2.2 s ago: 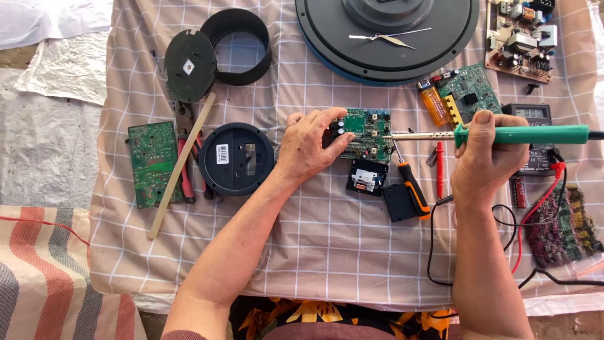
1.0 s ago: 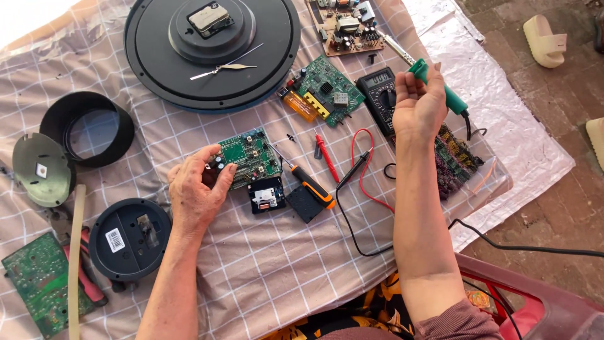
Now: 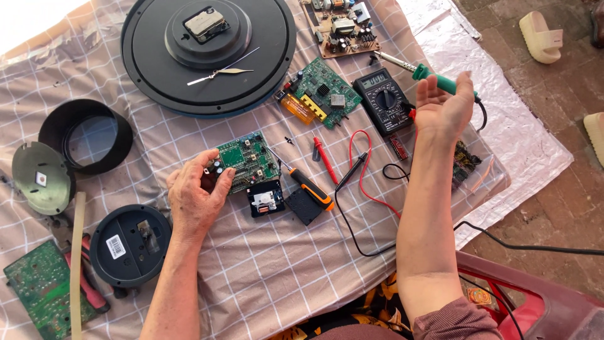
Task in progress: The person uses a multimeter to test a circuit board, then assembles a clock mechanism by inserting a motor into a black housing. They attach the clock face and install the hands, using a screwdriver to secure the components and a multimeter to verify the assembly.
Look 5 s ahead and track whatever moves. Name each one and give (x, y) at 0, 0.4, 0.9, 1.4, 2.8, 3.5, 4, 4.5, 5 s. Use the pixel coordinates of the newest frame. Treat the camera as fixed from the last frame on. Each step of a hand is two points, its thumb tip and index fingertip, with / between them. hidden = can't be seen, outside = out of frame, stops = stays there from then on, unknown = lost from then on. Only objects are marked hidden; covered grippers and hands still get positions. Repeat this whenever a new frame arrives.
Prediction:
green soldering iron: (430, 77) (431, 81) (427, 81) (426, 77) (426, 77) (426, 77) (426, 77) (425, 78) (414, 95)
right hand: (465, 72)/(451, 84) (481, 96)/(464, 94) (459, 83)/(447, 95) (469, 69)/(464, 67) (381, 99)/(388, 93) (381, 97)/(382, 90) (388, 86)/(384, 84) (443, 96)/(443, 83) (424, 112)/(429, 105)

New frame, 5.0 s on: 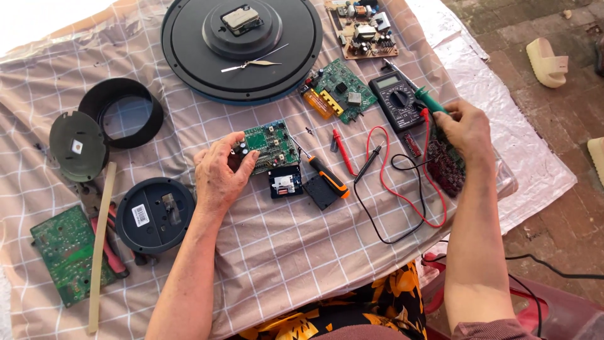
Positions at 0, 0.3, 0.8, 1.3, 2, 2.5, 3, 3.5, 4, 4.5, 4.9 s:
red multimeter probe: (343, 152) (343, 152) (343, 152) (343, 152) (340, 153) (341, 128) (327, 125) (318, 128) stops
right hand: (437, 116)/(441, 111) (442, 99)/(453, 94) (336, 98)/(335, 94) (329, 113)/(331, 109) (328, 146)/(338, 143) (334, 116)/(333, 109) (322, 135)/(321, 116) (315, 134)/(314, 123) (309, 135)/(307, 127) stops

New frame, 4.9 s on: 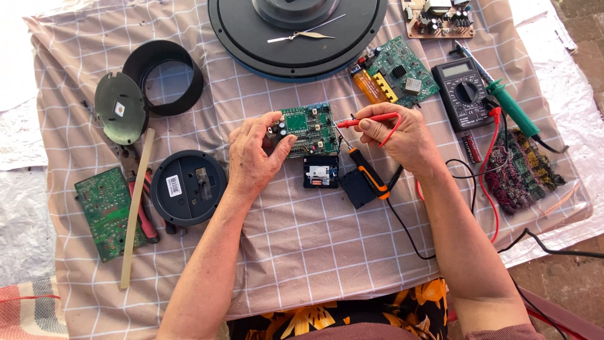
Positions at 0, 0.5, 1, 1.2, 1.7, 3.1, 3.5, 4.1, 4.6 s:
red multimeter probe: (366, 120) (368, 119) (368, 120) (369, 119) (371, 121) (388, 113) (389, 134) (358, 141) (358, 141)
small green circuit board with capacitors: (303, 131) (303, 131) (303, 130) (303, 129) (304, 131) (306, 129) (305, 127) (289, 115) (284, 111)
left hand: (295, 137)/(280, 113) (294, 137)/(279, 113) (294, 138)/(279, 113) (294, 138)/(279, 113) (295, 138)/(280, 114) (300, 141)/(286, 115) (309, 169)/(282, 113) (293, 143)/(272, 107) (281, 132)/(261, 110)
right hand: (358, 123)/(360, 117) (358, 123)/(359, 118) (358, 122)/(360, 118) (359, 123)/(360, 119) (363, 119)/(364, 121) (377, 119)/(380, 113) (411, 141)/(377, 134) (336, 176)/(336, 140) (323, 194)/(314, 158)

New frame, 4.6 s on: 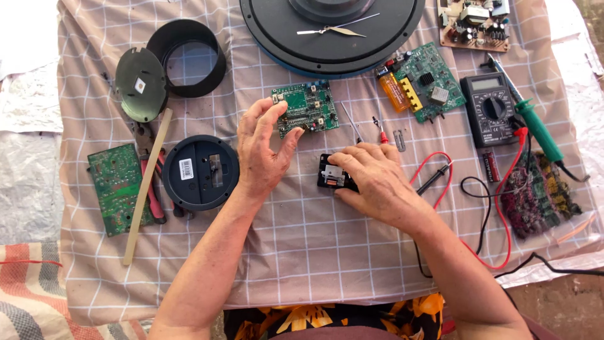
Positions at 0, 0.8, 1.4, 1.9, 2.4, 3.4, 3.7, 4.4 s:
black square clock movement: (335, 173) (362, 142) (367, 136) (365, 140) (367, 141) (366, 143) (366, 145) (369, 136)
round clock face with black back: (141, 85) (141, 85) (141, 85) (141, 85) (141, 85) (89, 79) (50, 67) (294, 180)
left hand: (302, 129)/(285, 105) (303, 129)/(294, 111) (259, 167)/(217, 98) (242, 204)/(202, 140) (195, 123)/(142, 86) (54, 81)/(62, 69) (10, 92)/outside (249, 95)/(290, 81)
right hand: (335, 197)/(331, 159) (384, 134)/(359, 138) (393, 130)/(363, 130) (388, 135)/(364, 138) (389, 137)/(372, 139) (386, 142)/(370, 142) (387, 142)/(369, 143) (396, 137)/(370, 132)

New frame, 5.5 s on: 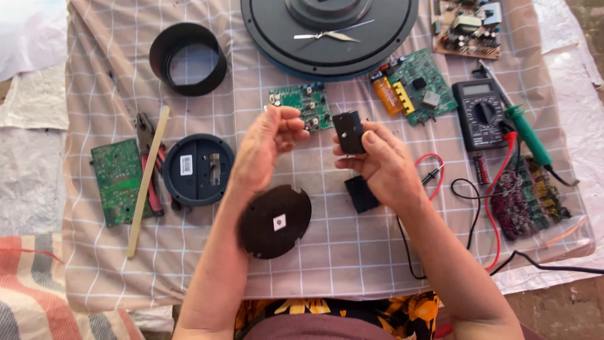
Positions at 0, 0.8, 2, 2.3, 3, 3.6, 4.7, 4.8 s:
round clock face with black back: (277, 222) (277, 222) (320, 121) (321, 136) (324, 144) (325, 143) (330, 146) (331, 147)
left hand: (269, 107)/(296, 112) (283, 217)/(263, 168) (325, 153)/(316, 146) (330, 160)/(319, 154) (342, 178)/(329, 171) (333, 171)/(323, 166) stops
right hand: (370, 136)/(353, 127) (380, 128)/(356, 131) (373, 126)/(360, 118) (354, 138)/(350, 122) (341, 145)/(342, 124) (339, 170)/(345, 129) (339, 173)/(350, 114) (343, 173)/(349, 119)

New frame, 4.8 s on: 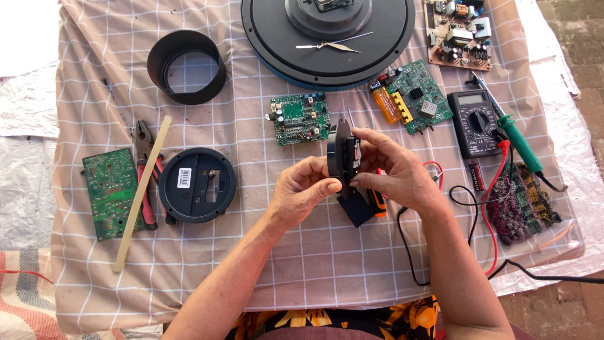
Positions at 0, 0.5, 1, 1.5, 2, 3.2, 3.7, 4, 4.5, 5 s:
left hand: (342, 184)/(334, 179) (348, 192)/(338, 186) (358, 196)/(351, 186) (358, 192)/(350, 183) (354, 191)/(347, 183) (352, 186)/(346, 179) (340, 182)/(334, 177) (341, 184)/(334, 179) (358, 195)/(350, 186) (360, 199)/(352, 190)
right hand: (350, 184)/(355, 130) (352, 185)/(356, 137) (352, 175)/(355, 141) (350, 175)/(352, 137) (352, 182)/(357, 130) (353, 184)/(357, 135) (348, 185)/(354, 134) (351, 179)/(358, 130) (356, 177)/(362, 131) (358, 171)/(362, 128)

